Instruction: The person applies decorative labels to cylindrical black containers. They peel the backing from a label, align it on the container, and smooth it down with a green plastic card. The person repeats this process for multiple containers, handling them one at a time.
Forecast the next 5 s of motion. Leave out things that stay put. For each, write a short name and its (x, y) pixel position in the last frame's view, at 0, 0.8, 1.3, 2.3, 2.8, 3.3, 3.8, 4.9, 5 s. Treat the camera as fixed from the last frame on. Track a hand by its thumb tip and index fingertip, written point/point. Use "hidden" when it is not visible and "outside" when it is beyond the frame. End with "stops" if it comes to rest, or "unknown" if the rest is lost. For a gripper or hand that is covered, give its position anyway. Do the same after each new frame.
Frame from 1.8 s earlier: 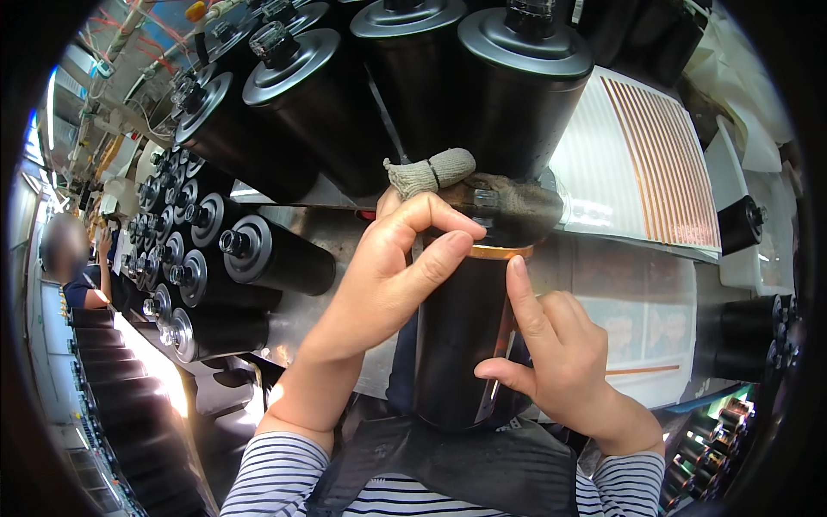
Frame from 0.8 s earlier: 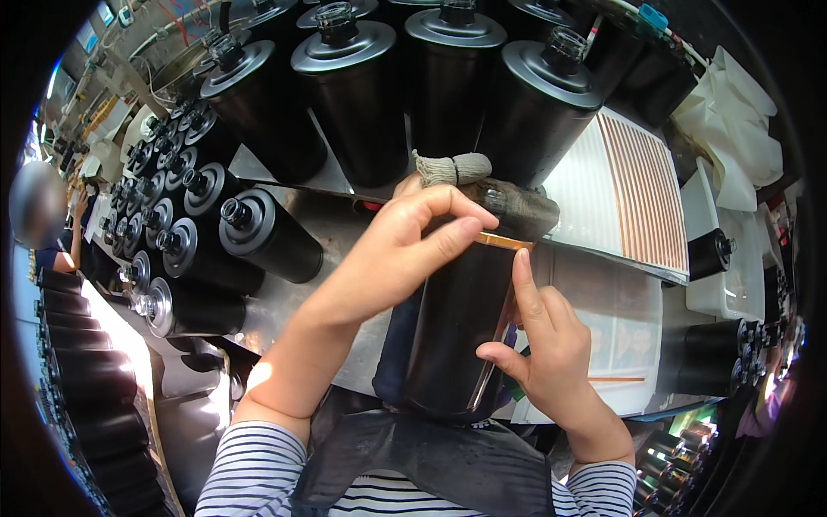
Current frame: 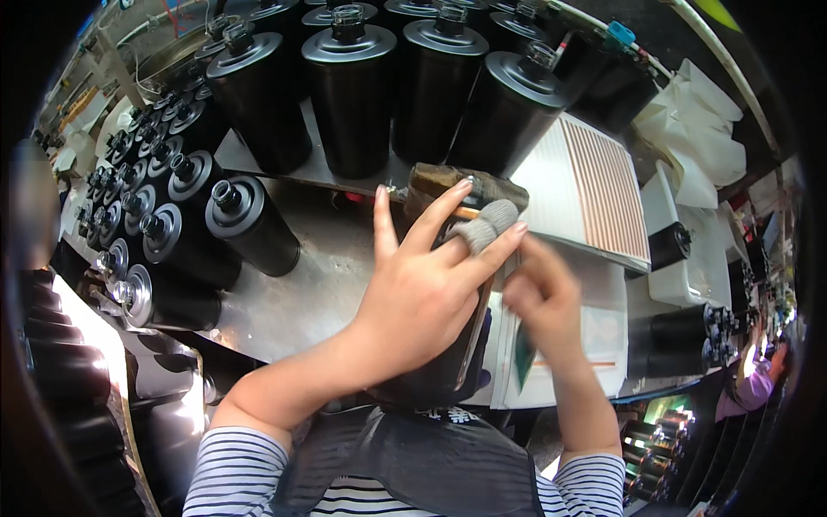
black cylindrical bottle: (452, 310) (446, 289) stops
green plastic card: (523, 352) (533, 259) (523, 259) (510, 255) (559, 345) hidden hidden (480, 436) (480, 434)
copper decorative strip: (588, 363) (588, 363) (588, 363) (588, 363) (588, 363) (573, 365) (555, 410) (434, 386) (433, 386)
left hand: (461, 280)/(515, 233) (423, 382)/(397, 280) (427, 385)/(392, 277) (437, 392)/(411, 284) (381, 336)/(345, 242) (364, 317)/(377, 265) (511, 423)/(507, 434) (399, 383)/(383, 379) (400, 384)/(384, 379)
right hand: (510, 287)/(517, 232) (537, 233)/(544, 215) (526, 238)/(534, 222) (526, 230)/(532, 211) (573, 319)/(561, 324) (519, 406)/(522, 385) (499, 439)/(504, 432) (459, 389)/(473, 386) (458, 389)/(473, 386)

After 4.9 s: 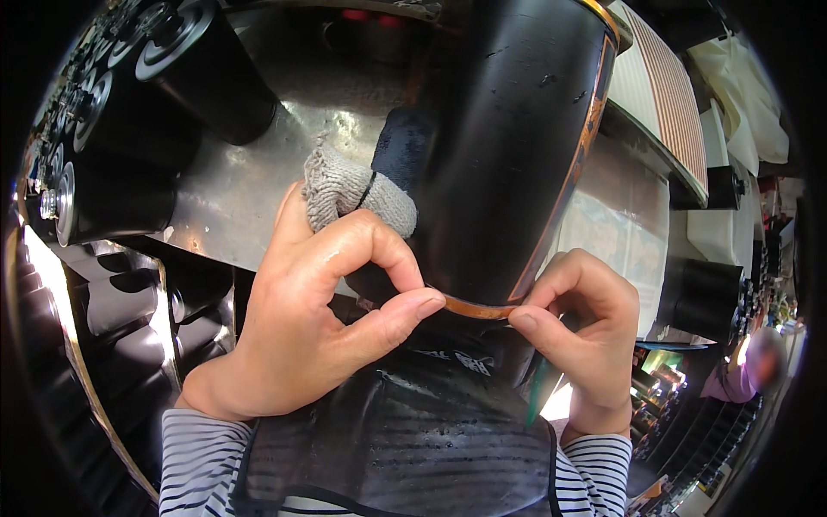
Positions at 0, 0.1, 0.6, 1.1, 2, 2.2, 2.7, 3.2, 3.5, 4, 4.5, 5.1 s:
black cylindrical bottle: (510, 149) (510, 149) (523, 152) (530, 145) (511, 144) (493, 144) (494, 154) (509, 150) (490, 145) (509, 137) (491, 149) (497, 153)
green plastic card: (536, 394) (536, 391) (542, 373) (546, 370) (547, 366) (553, 367) (552, 380) (555, 376) (548, 381) (559, 371) (552, 376) (545, 379)
copper decorative strip: (600, 13) (600, 13) outside outside (604, 21) hidden hidden hidden hidden hidden hidden hidden
copper decorative strip: (478, 310) (477, 310) (458, 314) (461, 311) (448, 300) (478, 305) (474, 308) (499, 310) (473, 306) (503, 310) (449, 298) (478, 311)
left hand: (411, 299)/(384, 291) (413, 300)/(385, 291) (447, 287)/(417, 156) (452, 302)/(426, 163) (447, 351)/(487, 337) (483, 327)/(530, 310) (401, 323)/(425, 281) (464, 289)/(497, 221) (388, 313)/(418, 272) (463, 287)/(499, 227) (438, 334)/(480, 320) (411, 329)/(444, 291)
right hand: (508, 313)/(529, 309) (507, 313)/(529, 309) (512, 307)/(540, 303) (513, 310)/(545, 301) (523, 288)/(531, 294) (535, 276)/(529, 288) (514, 307)/(521, 304) (534, 292)/(527, 295) (514, 303)/(520, 300) (533, 290)/(530, 291) (528, 294)/(524, 300) (512, 307)/(523, 302)

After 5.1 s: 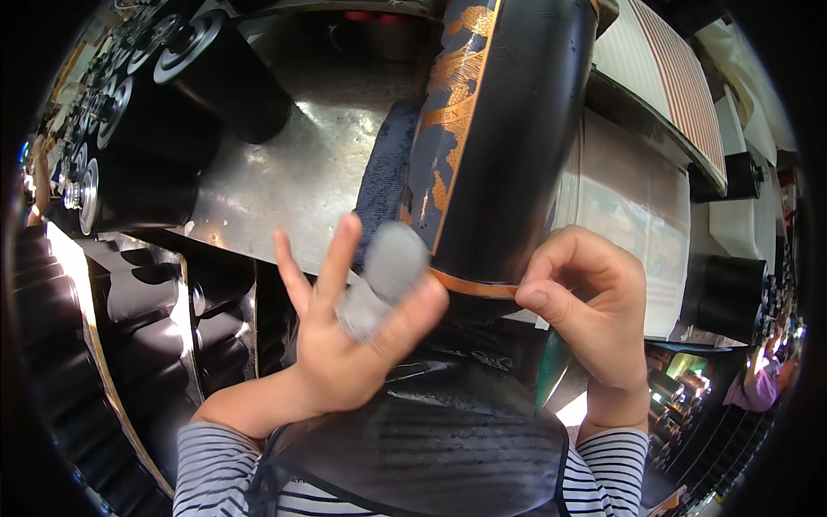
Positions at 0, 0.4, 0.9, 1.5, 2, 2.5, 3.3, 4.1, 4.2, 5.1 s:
black cylindrical bottle: (498, 136) (507, 126) (497, 131) (494, 130) (489, 134) (505, 123) (504, 117) (469, 120) stops
green plastic card: (550, 368) (560, 369) (565, 369) (552, 384) (530, 392) (610, 257) (561, 315) (533, 306) stops
copper decorative strip: (473, 288) (483, 288) (466, 285) (506, 296) (459, 292) (480, 280) (469, 281) (440, 282) stops
left hand: (416, 316)/(444, 272) (473, 271)/(474, 171) (462, 330)/(508, 317) (425, 325)/(472, 312) (417, 304)/(418, 236) (448, 287)/(477, 166) (487, 281)/(467, 93) (465, 285)/(386, 100) (457, 286)/(374, 106) (463, 283)/(387, 105)
right hand: (514, 289)/(527, 285) (528, 289)/(534, 280) (537, 283)/(530, 280) (525, 295)/(525, 288) (502, 304)/(513, 298) (635, 226)/(613, 212) (570, 312)/(586, 274) (536, 294)/(546, 265) (540, 288)/(548, 263) (540, 285)/(545, 262)

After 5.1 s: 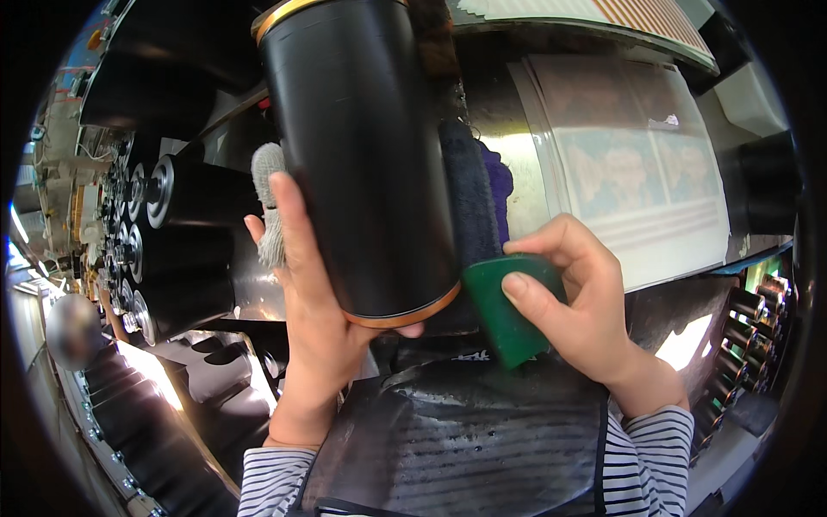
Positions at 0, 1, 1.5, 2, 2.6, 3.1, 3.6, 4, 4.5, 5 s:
black cylindrical bottle: (364, 162) (423, 266) (669, 447) (658, 468) hidden hidden hidden hidden hidden hidden
black cylindrical bottle: hidden hidden hidden (786, 225) (777, 207) hidden (320, 225) (361, 150) stops
green plastic card: (510, 308) (297, 199) (662, 473) (655, 474) (646, 431) (755, 351) (606, 345) (592, 334) (602, 317) (675, 188)
translucent cover sheet: (623, 165) (623, 165) (623, 165) (623, 165) (623, 165) (623, 165) (621, 162) (631, 166) (638, 159) (663, 116)
left hand: (431, 305)/(298, 184) (279, 204)/(314, 89) outside unknown
right hand: (510, 282)/(514, 254) (192, 186)/(240, 57) (689, 461)/(681, 462) (666, 481)/(662, 484) (663, 429)/(664, 426) (784, 312)/(786, 298) (587, 295)/(603, 285) (586, 282)/(605, 280) (607, 258)/(616, 262) (679, 141)/(693, 111)

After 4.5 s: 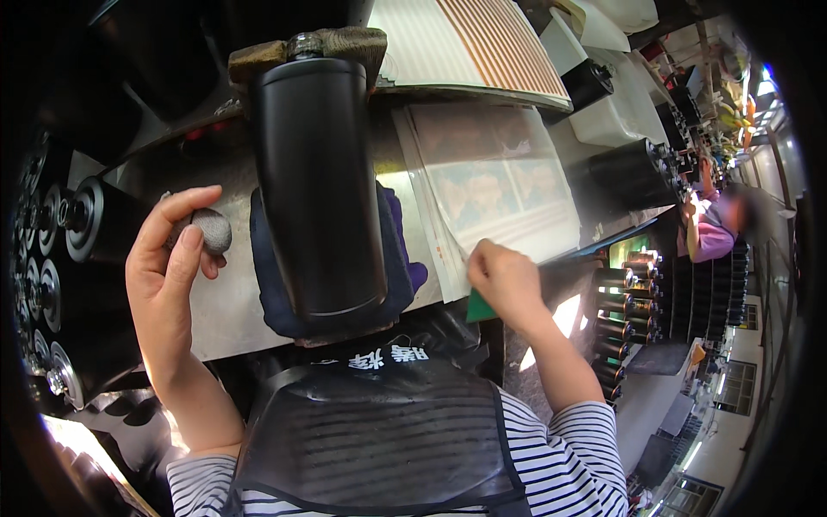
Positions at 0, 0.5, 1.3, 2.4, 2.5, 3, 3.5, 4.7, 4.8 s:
black cylindrical bottle: (320, 191) (320, 191) (320, 191) (320, 191) (320, 191) (320, 191) (320, 191) (310, 170) (313, 177)
green plastic card: (481, 305) (528, 200) (585, 170) (656, 269) (565, 248) (430, 179) (444, 288) (399, 259) (411, 258)
translucent cover sheet: (494, 181) (524, 139) hidden hidden hidden hidden hidden hidden hidden
blue and gold dragon label: hidden (477, 194) (477, 194) (484, 248) (387, 275) (341, 219) (352, 191) (329, 198) (330, 195)
left hand: (197, 229)/(211, 197) (182, 213)/(195, 182) (214, 225)/(201, 170) (210, 193)/(300, 145) (125, 220)/(285, 166) (237, 133)/(233, 150) (302, 277)/(275, 271) (273, 181)/(250, 118) (256, 203)/(233, 125)
right hand: (476, 260)/(484, 262) (531, 165)/(547, 140) (568, 135)/(570, 133) (588, 162)/(541, 132) (454, 138)/(406, 118) (363, 101)/(381, 111) (396, 240)/(408, 236) (368, 223)/(382, 93) (382, 232)/(391, 99)

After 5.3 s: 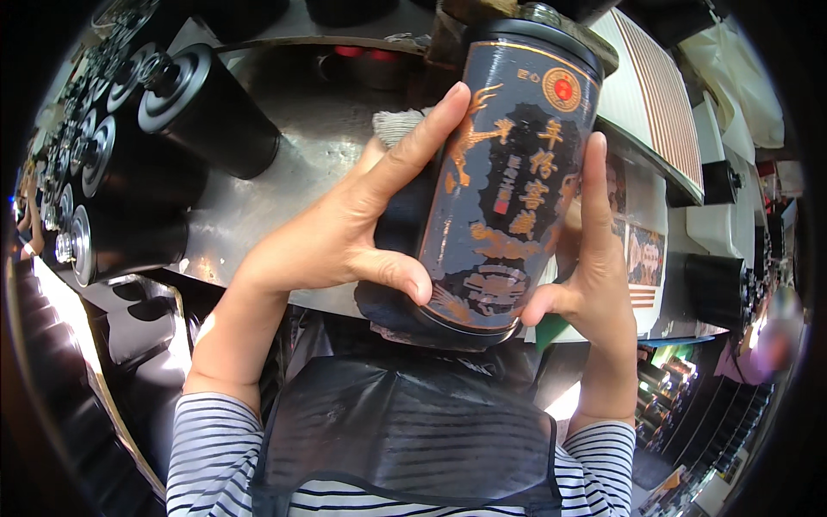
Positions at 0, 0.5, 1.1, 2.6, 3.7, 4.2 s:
black cylindrical bottle: (510, 187) (506, 181) (497, 192) (514, 181) (488, 180) (520, 174)
green plastic card: (549, 330) (585, 320) (561, 17) (478, 390) (515, 312) (551, 163)
blue and gold dragon label: (513, 187) (547, 194) (538, 206) (521, 194) (494, 185) (527, 186)
left hand: (413, 349)/(452, 106) (485, 360)/(449, 150) (349, 238)/(375, 166) (441, 316)/(399, 173) (422, 276)/(393, 176) (438, 314)/(407, 164)
right hand: (521, 341)/(580, 143) (613, 279)/(625, 236) (591, 109)/(581, 74) (480, 388)/(466, 393) (552, 301)/(566, 293) (577, 197)/(582, 170)

